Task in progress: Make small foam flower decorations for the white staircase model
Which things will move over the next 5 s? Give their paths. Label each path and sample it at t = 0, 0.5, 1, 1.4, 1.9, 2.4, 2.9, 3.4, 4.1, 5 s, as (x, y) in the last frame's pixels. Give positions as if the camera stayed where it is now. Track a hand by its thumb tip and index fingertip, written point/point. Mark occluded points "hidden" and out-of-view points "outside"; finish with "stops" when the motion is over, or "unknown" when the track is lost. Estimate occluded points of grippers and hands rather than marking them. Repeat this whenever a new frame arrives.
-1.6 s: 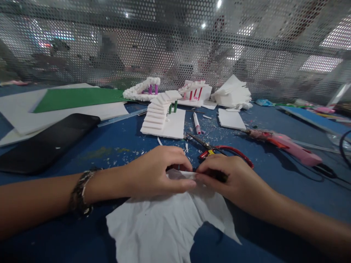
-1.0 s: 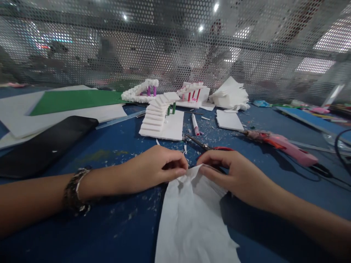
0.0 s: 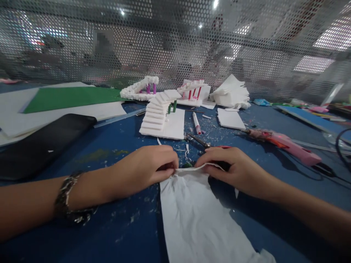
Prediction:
white tissue paper sheet: (199, 218) (199, 219) (199, 229) (201, 231) (199, 220) (197, 217) (200, 218) (199, 227) (188, 234) (174, 218)
left hand: (172, 170)/(174, 175) (181, 171)/(173, 178) (174, 174)/(171, 176) (172, 178)/(171, 181) (169, 176)/(168, 180) (175, 175)/(172, 178) (171, 177)/(170, 182) (177, 181)/(180, 189) (185, 178)/(188, 179) (186, 162)/(186, 168)
right hand: (204, 167)/(195, 171) (210, 173)/(200, 182) (205, 176)/(194, 165) (181, 178)/(179, 177) (181, 176)/(181, 181) (195, 175)/(197, 181) (206, 164)/(206, 169) (190, 174)/(190, 172) (183, 194)/(193, 179) (196, 198)/(185, 180)

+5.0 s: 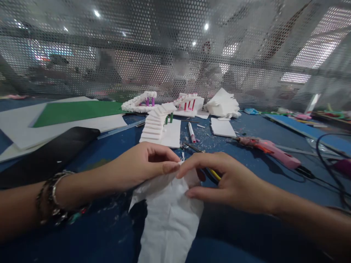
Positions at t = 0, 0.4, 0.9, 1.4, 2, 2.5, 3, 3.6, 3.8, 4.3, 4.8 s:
white tissue paper sheet: (171, 212) (173, 213) (180, 211) (189, 215) (191, 216) (193, 215) (195, 221) (196, 221) (194, 218) stops
left hand: (180, 167)/(181, 172) (182, 170)/(181, 177) (182, 174)/(181, 181) (181, 170)/(181, 176) (181, 169)/(179, 176) (182, 173)/(179, 180) (182, 176)/(181, 183) (183, 184)/(181, 186) (180, 181)/(180, 186) (181, 185)/(179, 187) (181, 187)/(185, 192)
right hand: (189, 195)/(179, 181) (187, 184)/(179, 182) (186, 191)/(181, 185) (184, 195)/(181, 186) (182, 198)/(174, 185) (184, 185)/(184, 190) (184, 180)/(184, 182) (186, 181)/(186, 182) (190, 183)/(184, 180) (188, 181)/(188, 184) (190, 191)/(190, 188)

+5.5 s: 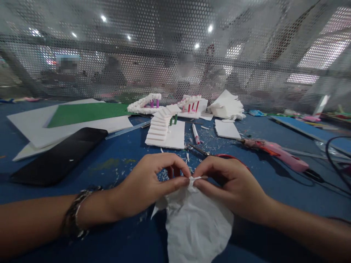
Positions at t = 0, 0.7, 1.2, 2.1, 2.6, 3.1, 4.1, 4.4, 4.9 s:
white tissue paper sheet: (196, 218) (199, 217) (197, 213) (197, 219) (195, 215) (192, 212) (190, 212) (192, 211) (193, 210)
left hand: (187, 179)/(187, 181) (188, 179)/(191, 179) (187, 178)/(185, 174) (189, 183)/(189, 183) (190, 184)/(190, 185) (188, 185)/(189, 187) (188, 186)/(185, 185) (189, 185)/(188, 188) (191, 184)/(190, 183)
right hand: (194, 182)/(193, 184) (196, 177)/(199, 179) (196, 195)/(186, 189) (192, 183)/(193, 186) (196, 180)/(194, 182) (202, 176)/(198, 184) (191, 190)/(193, 188) (196, 189)/(194, 185) (194, 184)/(197, 183)

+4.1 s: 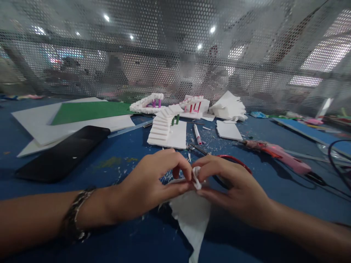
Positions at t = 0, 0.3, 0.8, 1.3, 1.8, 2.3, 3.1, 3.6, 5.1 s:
left hand: (191, 186)/(188, 185) (192, 184)/(192, 188) (194, 183)/(193, 183) (193, 180)/(191, 182) (190, 176)/(190, 169) (191, 181)/(191, 178) (191, 183)/(191, 173) (192, 186)/(192, 178) (187, 182)/(188, 189)
right hand: (194, 190)/(196, 188) (199, 189)/(197, 185) (197, 184)/(200, 183) (201, 181)/(194, 173) (200, 176)/(193, 175) (199, 173)/(194, 177) (202, 170)/(193, 178) (197, 181)/(195, 185) (196, 183)/(196, 188)

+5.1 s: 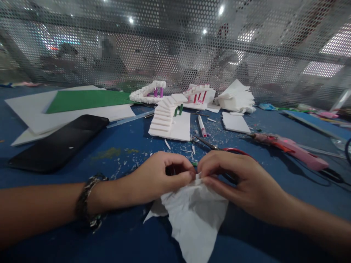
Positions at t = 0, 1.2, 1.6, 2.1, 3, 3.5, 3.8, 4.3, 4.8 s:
left hand: (192, 177)/(193, 185) (196, 183)/(189, 188) (190, 180)/(190, 182) (190, 180)/(191, 183) (196, 178)/(197, 180) (193, 171)/(195, 178) (195, 172)/(194, 179) (191, 176)/(195, 182) (194, 179)/(198, 186)
right hand: (204, 179)/(204, 184) (201, 177)/(202, 183) (204, 174)/(203, 179) (206, 174)/(205, 177) (203, 174)/(205, 182) (203, 180)/(198, 178) (203, 181)/(198, 179) (202, 179)/(203, 183) (204, 178)/(205, 184)

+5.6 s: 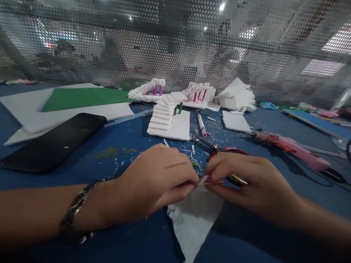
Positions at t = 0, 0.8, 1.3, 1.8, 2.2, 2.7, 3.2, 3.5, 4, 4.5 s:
white tissue paper sheet: (193, 213) (191, 209) (193, 201) (193, 204) (193, 202) (190, 203) (193, 205) (194, 207) (189, 205) (184, 209)
left hand: (193, 185)/(194, 188) (190, 180)/(198, 187) (195, 168)/(193, 173) (197, 173)/(194, 178) (194, 169)/(190, 175) (197, 172)/(192, 178) (195, 178)/(193, 185) (198, 184)/(194, 183) (193, 183)/(199, 187) (193, 185)/(198, 189)
right hand: (206, 185)/(213, 192) (207, 178)/(205, 183) (207, 186)/(200, 179) (203, 188)/(197, 185) (203, 194)/(194, 183) (205, 184)/(197, 183) (200, 180)/(202, 184) (199, 180)/(203, 186) (205, 187)/(210, 191) (208, 189)/(221, 198)

